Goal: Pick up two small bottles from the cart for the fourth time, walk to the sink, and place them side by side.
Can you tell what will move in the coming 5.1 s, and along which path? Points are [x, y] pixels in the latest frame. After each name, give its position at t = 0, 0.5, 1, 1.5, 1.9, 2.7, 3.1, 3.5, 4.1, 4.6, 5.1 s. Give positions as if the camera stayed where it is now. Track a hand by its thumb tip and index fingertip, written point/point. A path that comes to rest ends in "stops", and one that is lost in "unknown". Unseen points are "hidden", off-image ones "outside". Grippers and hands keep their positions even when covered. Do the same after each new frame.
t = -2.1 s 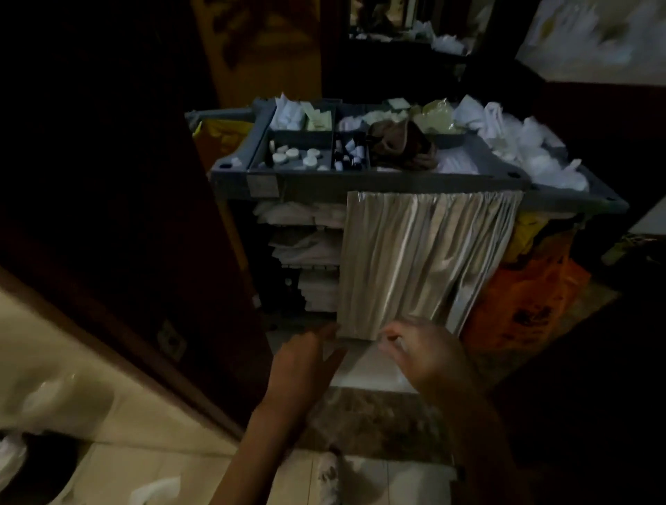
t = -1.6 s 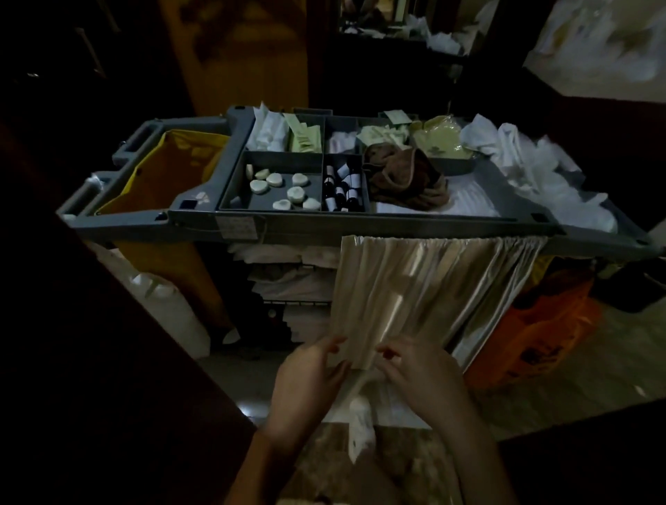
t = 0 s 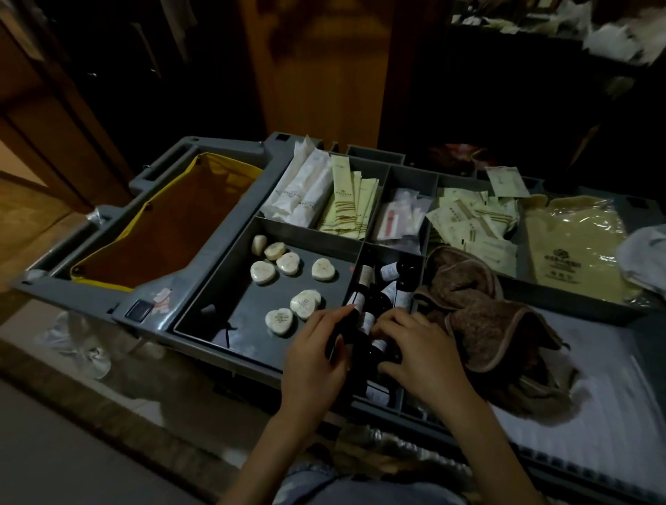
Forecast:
small dark bottle with white label: hidden [375, 331] [382, 311] [345, 314] [335, 303] stops
left hand: [338, 337]/[353, 306] [338, 328]/[347, 301] [373, 324]/[375, 305] [351, 325]/[343, 294] [340, 314]/[338, 299] stops
right hand: [371, 362]/[366, 330] [365, 332]/[371, 319] [394, 301]/[379, 291] [360, 314]/[352, 294] [389, 301]/[378, 286] [362, 317]/[369, 301] [358, 322]/[369, 295] [361, 328]/[367, 287] [360, 317]/[364, 270] [355, 290]/[377, 257] [352, 289]/[360, 254]

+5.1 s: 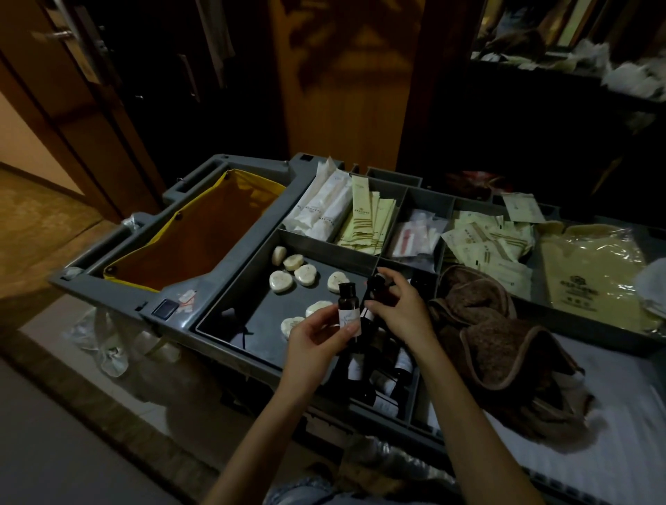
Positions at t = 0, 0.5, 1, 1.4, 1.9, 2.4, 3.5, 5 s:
small dark bottle with white label: [349, 312] [349, 313] [348, 313] [346, 312] [278, 343] outside hidden hidden
small dark bottle with beige label: [378, 288] [381, 287] [384, 280] [387, 278] [337, 317] outside hidden hidden
left hand: [354, 323]/[356, 306] [354, 324]/[354, 306] [354, 325]/[354, 308] [350, 323]/[352, 307] [284, 356]/[283, 333] outside unknown
right hand: [366, 302]/[375, 269] [367, 281]/[379, 272] [378, 278]/[389, 272] [392, 268]/[373, 264] [333, 310]/[317, 303] [91, 485]/outside unknown

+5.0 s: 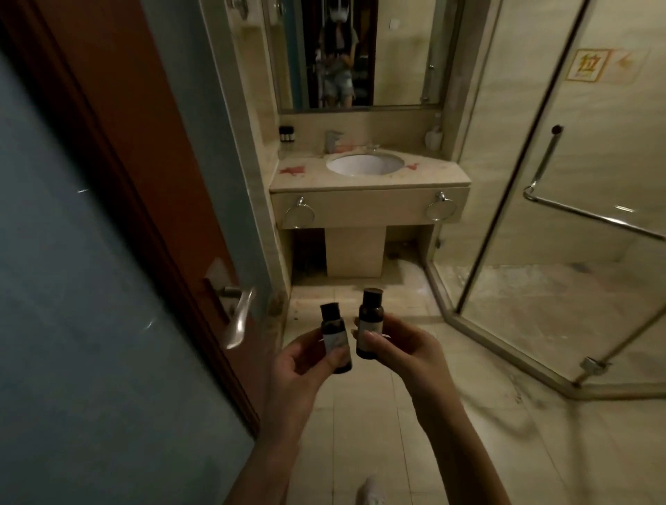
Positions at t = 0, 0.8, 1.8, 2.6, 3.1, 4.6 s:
small dark bottle with white label: [335, 338] [371, 216] [303, 152] [298, 125] [295, 113] [296, 129]
small dark bottle with beige label: [369, 325] [385, 204] [308, 140] [301, 109] [293, 110] [293, 120]
left hand: [345, 355]/[333, 333] [375, 227]/[372, 218] [305, 159]/[300, 157] [302, 118]/[302, 116] [294, 116]/[293, 117] [294, 128]/[293, 130]
right hand: [363, 339]/[361, 315] [383, 220]/[378, 215] [310, 148]/[306, 150] [303, 117]/[300, 115] [297, 119]/[295, 113] [298, 134]/[300, 130]

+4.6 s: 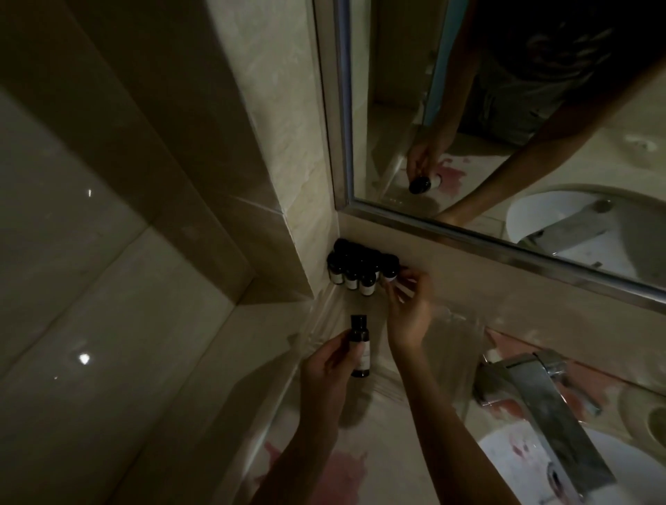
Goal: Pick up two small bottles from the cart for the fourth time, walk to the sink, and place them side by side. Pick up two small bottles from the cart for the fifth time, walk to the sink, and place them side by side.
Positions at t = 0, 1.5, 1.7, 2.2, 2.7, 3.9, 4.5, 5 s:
small dark bottle with beige label: [359, 348] [365, 379] [379, 355] [385, 288] [384, 284] [377, 316] stops
left hand: [363, 343]/[360, 330] [351, 364]/[358, 350] [352, 365]/[355, 352] [374, 374]/[375, 359] [367, 373]/[368, 357] outside outside outside
right hand: [389, 282]/[401, 274] [360, 403]/[360, 367] [370, 371]/[375, 345] [381, 304]/[391, 290] [383, 296]/[397, 289] outside outside unknown

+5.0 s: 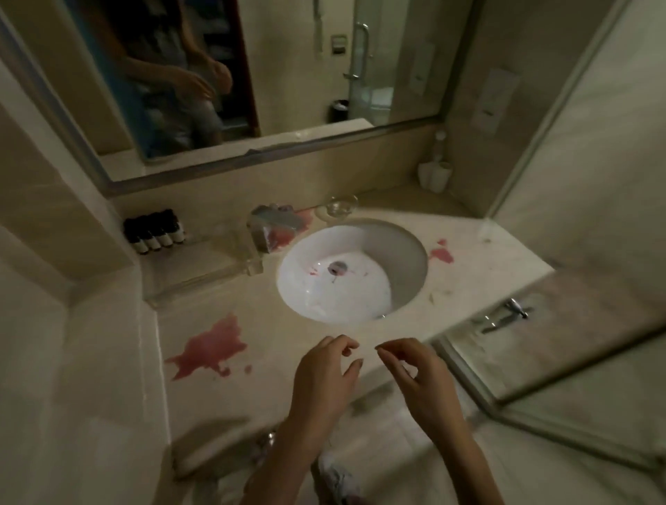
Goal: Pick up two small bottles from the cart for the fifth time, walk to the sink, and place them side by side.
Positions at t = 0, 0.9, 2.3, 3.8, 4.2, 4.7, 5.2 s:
left hand: [364, 351]/[361, 334] outside unknown

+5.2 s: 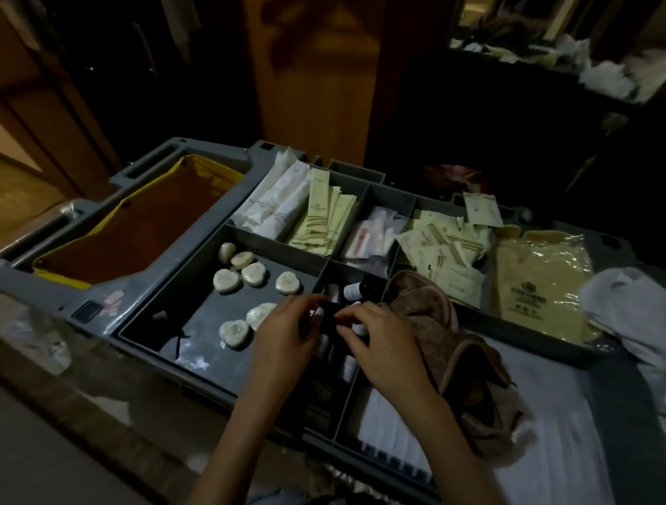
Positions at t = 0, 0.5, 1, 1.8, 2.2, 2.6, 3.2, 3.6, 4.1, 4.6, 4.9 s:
small dark bottle with white label: hidden hidden hidden [314, 291] [296, 301] [272, 296] [280, 296] [283, 297] [285, 298] [349, 285] [532, 363]
small dark bottle with white label: hidden hidden [315, 346] [315, 346] [315, 346] [315, 346] [315, 346] [312, 349] [318, 324] [388, 304] [586, 417]
left hand: [321, 314]/[324, 297] [274, 304]/[276, 280] [257, 306]/[260, 284] [298, 305]/[300, 288] [305, 312]/[304, 294] [278, 299]/[284, 288] [288, 302]/[290, 290] [297, 310]/[290, 291] [296, 311]/[290, 292] [356, 302]/[355, 282] [533, 396]/[541, 360]
right hand: [336, 322]/[333, 315] [308, 335]/[308, 300] [312, 315]/[316, 293] [318, 294]/[314, 279] [316, 306]/[311, 283] [315, 321]/[322, 302] [299, 357]/[306, 309] [303, 367]/[300, 321] [305, 342]/[309, 311] [382, 308]/[389, 282] [593, 431]/[614, 388]

